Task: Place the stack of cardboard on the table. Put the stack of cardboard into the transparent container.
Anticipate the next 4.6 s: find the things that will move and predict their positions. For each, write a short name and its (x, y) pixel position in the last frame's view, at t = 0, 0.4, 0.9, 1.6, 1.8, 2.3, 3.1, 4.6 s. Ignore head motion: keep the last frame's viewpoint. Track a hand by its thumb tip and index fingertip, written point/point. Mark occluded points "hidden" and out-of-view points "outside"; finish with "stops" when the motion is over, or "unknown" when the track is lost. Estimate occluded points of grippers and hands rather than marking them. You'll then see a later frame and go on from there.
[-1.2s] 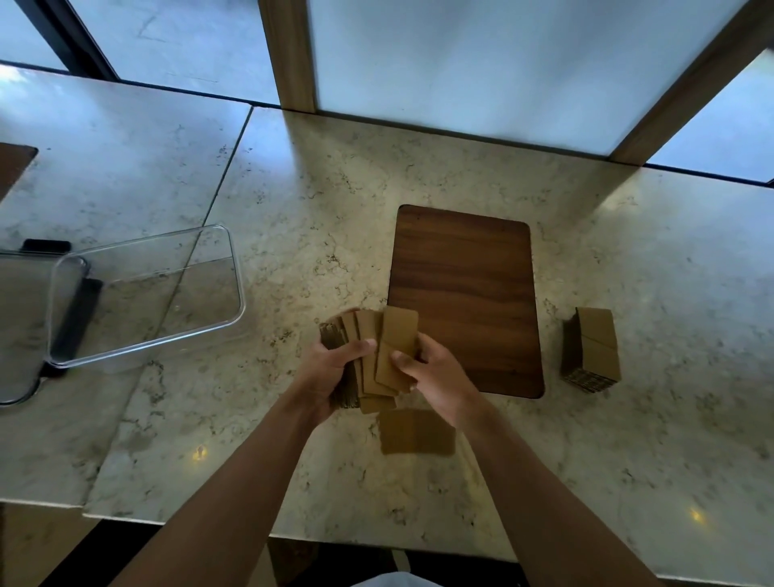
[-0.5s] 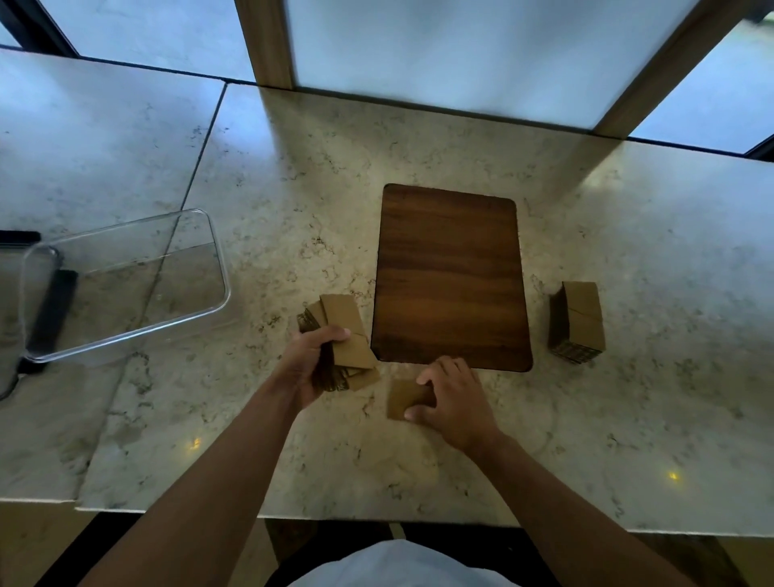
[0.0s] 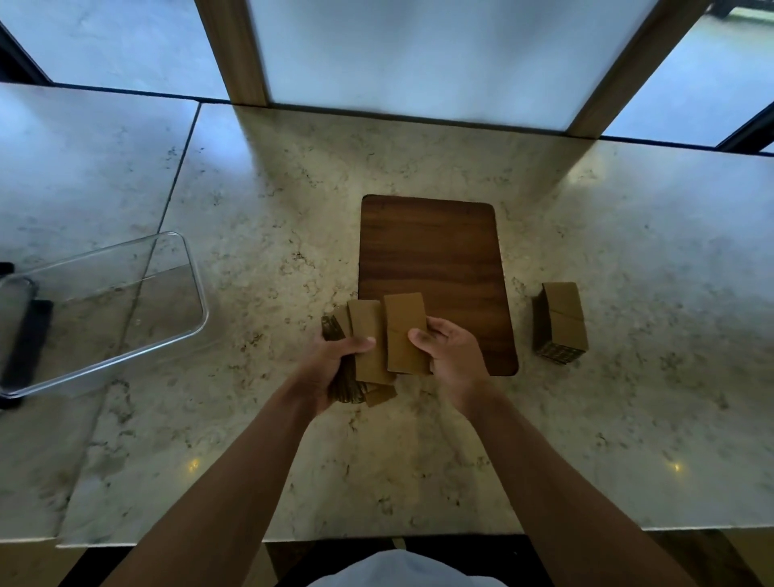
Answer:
stack of brown cardboard pieces: (360, 350) (395, 325) (427, 284) (442, 308) (437, 307) (428, 306) (605, 308) (572, 307)
neat stack of brown cardboard pieces: (560, 322) (560, 322) (560, 322) (560, 322) (560, 322) (560, 322) (560, 322) (561, 346)
left hand: (378, 343)/(364, 328) (412, 323)/(381, 296) (407, 260)/(395, 248) (410, 285)/(416, 279) (412, 286)/(411, 277) (415, 286)/(420, 279) (542, 261)/(537, 294) (557, 270)/(556, 298)
right hand: (411, 331)/(412, 322) (403, 320)/(397, 293) (426, 307)/(426, 249) (463, 281)/(449, 279) (446, 292)/(442, 282) (435, 326)/(428, 286) (607, 296)/(597, 307) (567, 302)/(557, 318)

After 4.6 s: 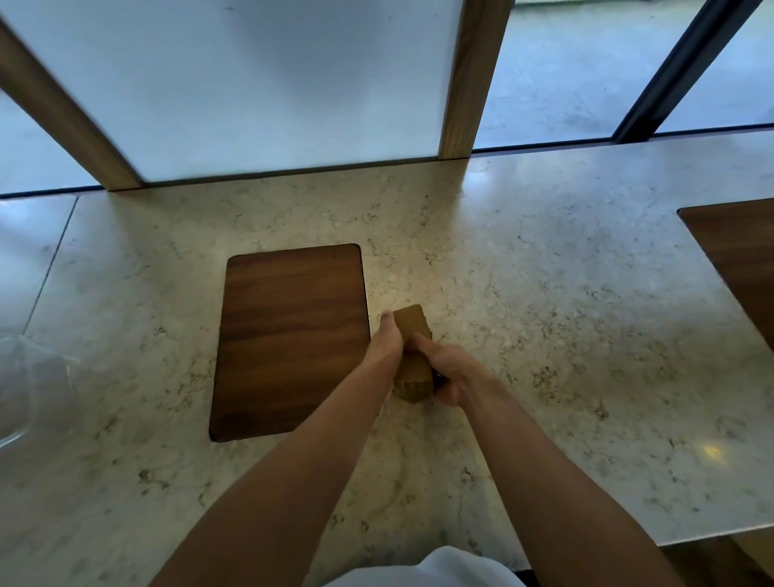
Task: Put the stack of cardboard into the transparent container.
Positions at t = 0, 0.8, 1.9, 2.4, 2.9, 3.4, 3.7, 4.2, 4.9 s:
stack of brown cardboard pieces: (412, 341) (264, 328) (273, 333) (287, 336) (284, 337) (279, 337) (272, 338) (223, 330) outside
left hand: (386, 309)/(405, 333) (205, 343)/(222, 330) (265, 324)/(254, 308) (265, 322)/(257, 308) (265, 322)/(259, 309) (284, 371)/(261, 305) (283, 369)/(266, 309) (222, 358)/(182, 290) outside
right hand: (398, 339)/(403, 355) (271, 369)/(274, 287) (262, 367)/(273, 282) (295, 317)/(309, 289) (300, 373)/(282, 292) (300, 370)/(287, 304) (283, 371)/(272, 305) (225, 363)/(229, 308) outside

